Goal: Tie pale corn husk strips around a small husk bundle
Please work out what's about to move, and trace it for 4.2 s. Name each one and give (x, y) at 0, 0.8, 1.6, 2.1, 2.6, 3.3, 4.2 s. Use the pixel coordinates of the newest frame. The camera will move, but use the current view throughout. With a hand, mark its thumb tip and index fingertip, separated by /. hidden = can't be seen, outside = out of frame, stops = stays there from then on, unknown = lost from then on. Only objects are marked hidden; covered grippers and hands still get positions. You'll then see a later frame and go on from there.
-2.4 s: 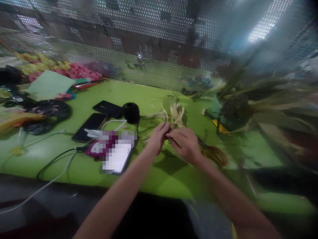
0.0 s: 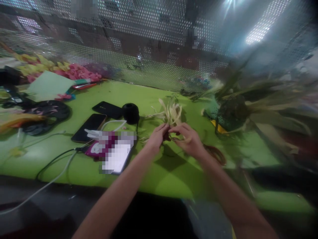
small corn husk bundle with pale strips: (169, 128) (176, 128) (172, 130) (175, 129) (176, 129) (179, 131) (174, 128)
left hand: (170, 125)/(171, 127) (175, 131)/(176, 136) (172, 127)/(174, 130) (172, 129)/(174, 131) (174, 128)/(175, 132) (182, 136)/(185, 136) (172, 128)/(173, 130)
right hand: (173, 137)/(169, 133) (178, 128)/(177, 125) (173, 136)/(169, 134) (177, 127)/(179, 128) (180, 128)/(182, 129) (180, 127)/(181, 127) (177, 129)/(179, 129)

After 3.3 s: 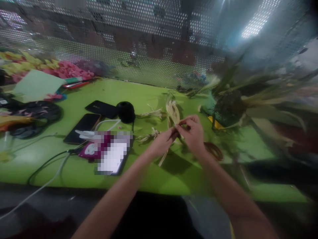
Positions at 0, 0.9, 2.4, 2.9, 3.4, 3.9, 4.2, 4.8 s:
small corn husk bundle with pale strips: (175, 129) (170, 125) (173, 129) (177, 130) (173, 126) (172, 130) (171, 128) (174, 126)
left hand: (179, 133)/(182, 134) (168, 126)/(170, 128) (174, 131)/(173, 131) (177, 137)/(177, 134) (174, 130)/(172, 129) (174, 130)/(172, 132) (177, 132)/(174, 133) (174, 130)/(173, 131)
right hand: (177, 124)/(178, 125) (173, 126)/(175, 126) (179, 126)/(175, 124) (178, 125)/(181, 128) (177, 123)/(178, 123) (173, 128)/(173, 129) (173, 129)/(172, 130) (175, 127)/(177, 129)

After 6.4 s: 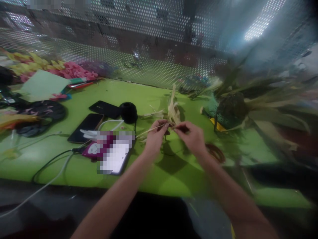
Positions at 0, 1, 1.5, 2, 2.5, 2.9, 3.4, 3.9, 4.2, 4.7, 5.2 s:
small corn husk bundle with pale strips: (171, 124) (176, 125) (173, 124) (170, 130) (171, 131) (171, 126) (173, 123) (173, 125) (168, 123) (168, 124) (170, 125)
left hand: (169, 124)/(167, 123) (175, 129)/(173, 127) (173, 126)/(171, 125) (175, 133)/(174, 130) (175, 131)/(174, 127) (171, 126)/(169, 123) (170, 127)/(169, 122) (170, 125)/(167, 123) (167, 123)/(164, 121) (169, 124)/(166, 123) (171, 125)/(168, 124)
right hand: (176, 129)/(176, 129) (177, 129)/(177, 124) (178, 128)/(176, 125) (171, 136)/(162, 132) (173, 137)/(166, 137) (175, 131)/(174, 129) (178, 125)/(180, 125) (175, 127)/(177, 126) (170, 133)/(172, 135) (174, 131)/(170, 124) (174, 133)/(168, 130)

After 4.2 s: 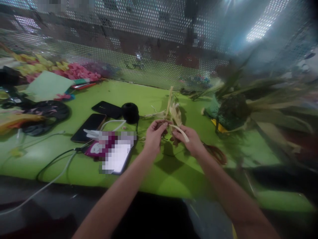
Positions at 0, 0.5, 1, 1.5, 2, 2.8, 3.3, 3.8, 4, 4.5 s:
small corn husk bundle with pale strips: (170, 123) (170, 124) (172, 125) (178, 127) (177, 128) (175, 129) (174, 129) (177, 129) stops
left hand: (168, 124)/(165, 122) (170, 125)/(167, 123) (173, 126)/(169, 125) (176, 130)/(176, 129) (176, 131)/(173, 128) (172, 131)/(169, 128) (173, 131)/(172, 129) (172, 131)/(176, 129) (173, 131)/(176, 129) (177, 131)/(177, 129)
right hand: (171, 133)/(174, 136) (175, 131)/(171, 125) (176, 134)/(170, 131) (178, 128)/(179, 127) (175, 131)/(182, 129) (182, 128)/(180, 126) (181, 129)/(178, 126) (179, 130)/(179, 131) (180, 131)/(179, 133) (181, 131)/(182, 133)

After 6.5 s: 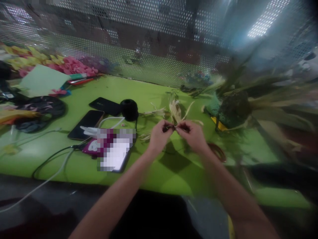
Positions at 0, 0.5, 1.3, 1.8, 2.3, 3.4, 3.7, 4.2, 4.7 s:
left hand: (174, 128)/(173, 127) (174, 126)/(174, 125) (177, 129)/(177, 126) (175, 127)/(174, 125) (178, 130)/(176, 129) (179, 131)/(176, 130) (179, 131)/(176, 130) (180, 131)/(176, 131) (181, 133)/(177, 131)
right hand: (177, 129)/(176, 129) (178, 127)/(179, 128) (177, 126)/(180, 127) (178, 126)/(181, 124) (176, 129)/(175, 129) (178, 127)/(179, 128) (178, 129)/(176, 127) (178, 129)/(175, 125) (181, 126)/(182, 126)

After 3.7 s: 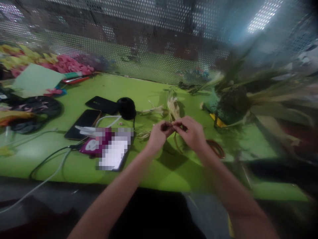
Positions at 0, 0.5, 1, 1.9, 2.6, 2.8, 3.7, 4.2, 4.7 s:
small corn husk bundle with pale strips: (172, 125) (173, 126) (178, 127) (184, 131) (173, 122) (174, 123) stops
left hand: (177, 128)/(174, 128) (178, 129)/(174, 129) (179, 130)/(175, 129) (182, 136)/(183, 137) (170, 121)/(170, 121) (172, 122)/(172, 123) (173, 121)/(172, 124) (173, 121)/(173, 123) (173, 128)/(176, 124)
right hand: (175, 126)/(174, 125) (176, 127)/(173, 123) (179, 123)/(180, 124) (187, 116)/(189, 117) (177, 121)/(178, 124) (176, 123)/(178, 123) (177, 122)/(178, 123) (178, 123)/(179, 119) (179, 121)/(179, 120)

